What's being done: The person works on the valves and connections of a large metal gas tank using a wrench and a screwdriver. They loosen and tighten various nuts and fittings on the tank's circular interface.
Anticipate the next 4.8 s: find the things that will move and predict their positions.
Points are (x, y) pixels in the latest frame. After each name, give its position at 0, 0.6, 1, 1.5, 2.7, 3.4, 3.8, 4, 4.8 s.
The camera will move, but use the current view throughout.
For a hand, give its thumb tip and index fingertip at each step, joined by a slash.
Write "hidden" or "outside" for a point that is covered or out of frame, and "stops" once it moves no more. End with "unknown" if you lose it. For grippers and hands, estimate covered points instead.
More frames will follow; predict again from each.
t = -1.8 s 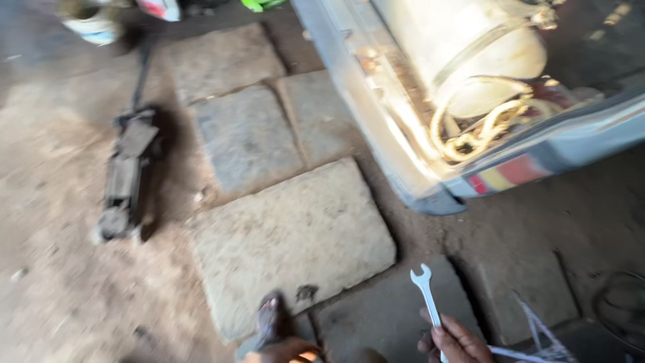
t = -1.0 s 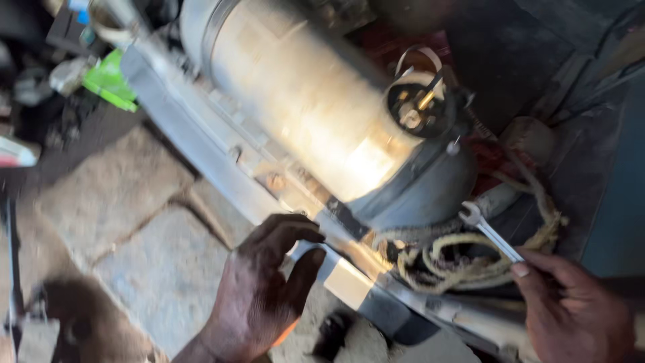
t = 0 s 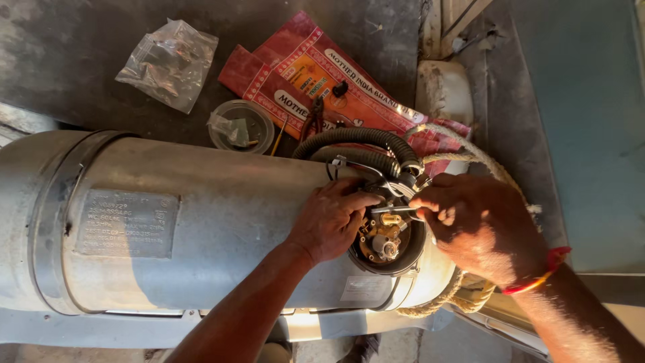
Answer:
silver open-ended wrench: (405, 209) (398, 212) (394, 214) (389, 217) (406, 214) (389, 203) (390, 201) (389, 201) (375, 170)
left hand: (363, 213)/(379, 199) (364, 212)/(373, 199) (362, 218)/(369, 197) (351, 219)/(364, 207) (358, 223)/(360, 200) (370, 213)/(370, 213) (374, 207)/(375, 208) (377, 204)/(381, 206) (396, 182)/(395, 174)
right hand: (421, 206)/(419, 200) (385, 221)/(374, 208) (376, 224)/(364, 222) (408, 219)/(402, 206) (433, 221)/(431, 207) (388, 347)/(389, 325) (380, 359)/(380, 342) (386, 353)/(381, 342) (381, 346)/(378, 327)

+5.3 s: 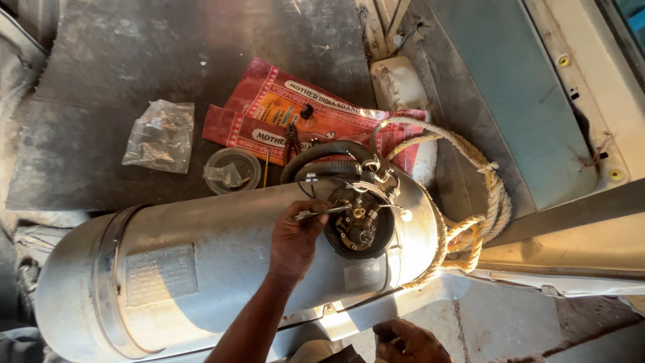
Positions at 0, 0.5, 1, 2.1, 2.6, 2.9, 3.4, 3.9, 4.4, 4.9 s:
silver open-ended wrench: (322, 211) (320, 215) (329, 228) hidden hidden hidden hidden (351, 248) (369, 239) (374, 215)
left hand: (324, 216)/(322, 209) (324, 219)/(328, 214) (338, 234)/(326, 215) (266, 260)/(246, 261) (275, 249)/(257, 252) (275, 239)/(248, 253) (272, 271)/(246, 280) (265, 268)/(243, 273) stops
right hand: (383, 345)/(378, 327) (385, 352)/(378, 335) (332, 261)/(321, 238) (285, 251)/(311, 241) (304, 260)/(330, 258) (315, 250)/(329, 263) (324, 200)/(328, 213) (278, 273)/(303, 261) (362, 255)/(372, 245) (378, 220)/(359, 212)

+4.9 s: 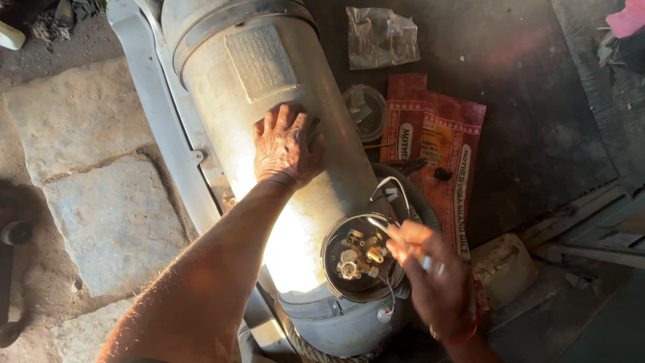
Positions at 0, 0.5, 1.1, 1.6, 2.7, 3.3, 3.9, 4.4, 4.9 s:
silver open-ended wrench: (408, 247) (379, 202) (363, 206) (365, 200) (365, 196) (426, 263) (352, 194) (407, 246) (402, 196)
right hand: (404, 252)/(406, 230) (367, 183)/(368, 181) (341, 182)/(347, 179) (357, 200)/(357, 192) (361, 198)/(366, 198) (412, 255)/(407, 248) (349, 202)/(355, 195) (391, 237)/(391, 227) (396, 197)/(393, 196)

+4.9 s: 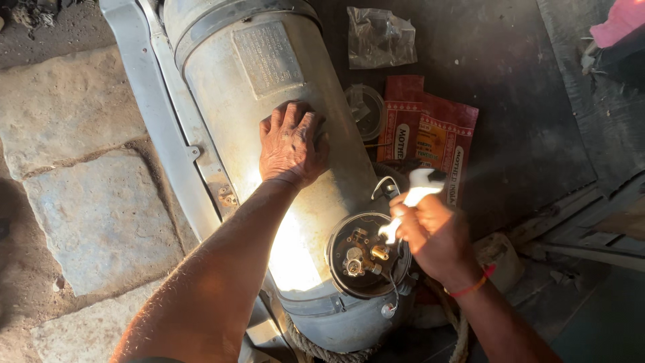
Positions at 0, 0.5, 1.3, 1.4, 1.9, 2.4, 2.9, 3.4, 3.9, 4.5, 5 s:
silver open-ended wrench: (407, 205) (358, 198) (402, 216) (400, 216) (432, 265) (366, 194) (443, 256) (358, 194) (438, 249) (361, 198) (399, 216)
right hand: (402, 206)/(397, 204) (354, 202)/(357, 195) (392, 218)/(390, 220) (391, 221)/(389, 223) (420, 257)/(414, 248) (363, 201)/(367, 195) (431, 252)/(424, 239) (351, 198)/(362, 192) (424, 250)/(416, 242) (358, 209)/(364, 209) (392, 220)/(389, 217)

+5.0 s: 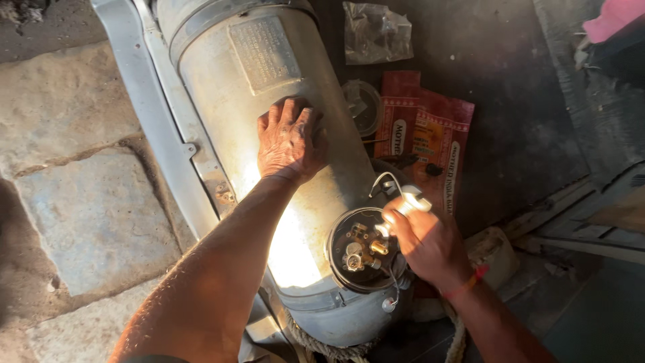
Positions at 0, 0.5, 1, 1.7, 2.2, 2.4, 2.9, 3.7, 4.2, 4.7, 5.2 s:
silver open-ended wrench: (401, 211) (361, 206) (456, 240) (441, 331) (390, 242) (368, 226) (392, 229) (370, 295) (353, 247) (355, 184) (384, 234)
left hand: (322, 133)/(317, 113) (322, 137)/(317, 116) (316, 138)/(311, 119) (346, 147)/(358, 138) (369, 199)/(381, 209) (366, 199)/(378, 209) (367, 198)/(380, 204) (369, 204)/(372, 204) (372, 192)/(380, 202) (374, 189)/(377, 196) (387, 141)/(399, 150)
right hand: (394, 216)/(391, 212) (361, 215)/(360, 212) (458, 239)/(437, 236) (460, 340)/(436, 326) (396, 241)/(407, 259) (371, 223)/(382, 239) (403, 236)/(415, 246) (375, 306)/(388, 313) (347, 233)/(359, 236) (322, 172)/(335, 164) (378, 225)/(379, 227)

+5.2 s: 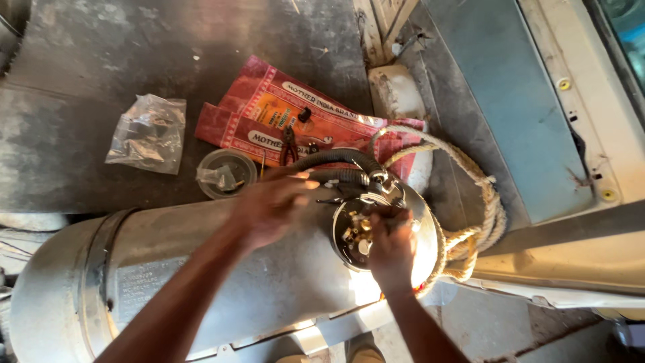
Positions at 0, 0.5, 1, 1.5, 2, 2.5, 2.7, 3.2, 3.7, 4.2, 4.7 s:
silver open-ended wrench: (383, 214) (416, 219) (399, 233) (359, 236) (390, 205) (402, 211) (368, 233) (385, 207) (359, 241) (424, 204) (380, 232)
left hand: (302, 199)/(312, 188) (229, 230)/(220, 210) (222, 223)/(211, 206) (217, 222)/(209, 210) (216, 222)/(211, 218) stops
right hand: (375, 218)/(376, 216) (416, 221)/(408, 206) (390, 231)/(400, 223) (361, 239)/(363, 233) (400, 201)/(411, 190) (410, 199)/(426, 195) (370, 233)/(380, 242) (403, 205)/(415, 196) (356, 242)/(364, 246) (438, 198)/(450, 199) (416, 233)/(397, 219)

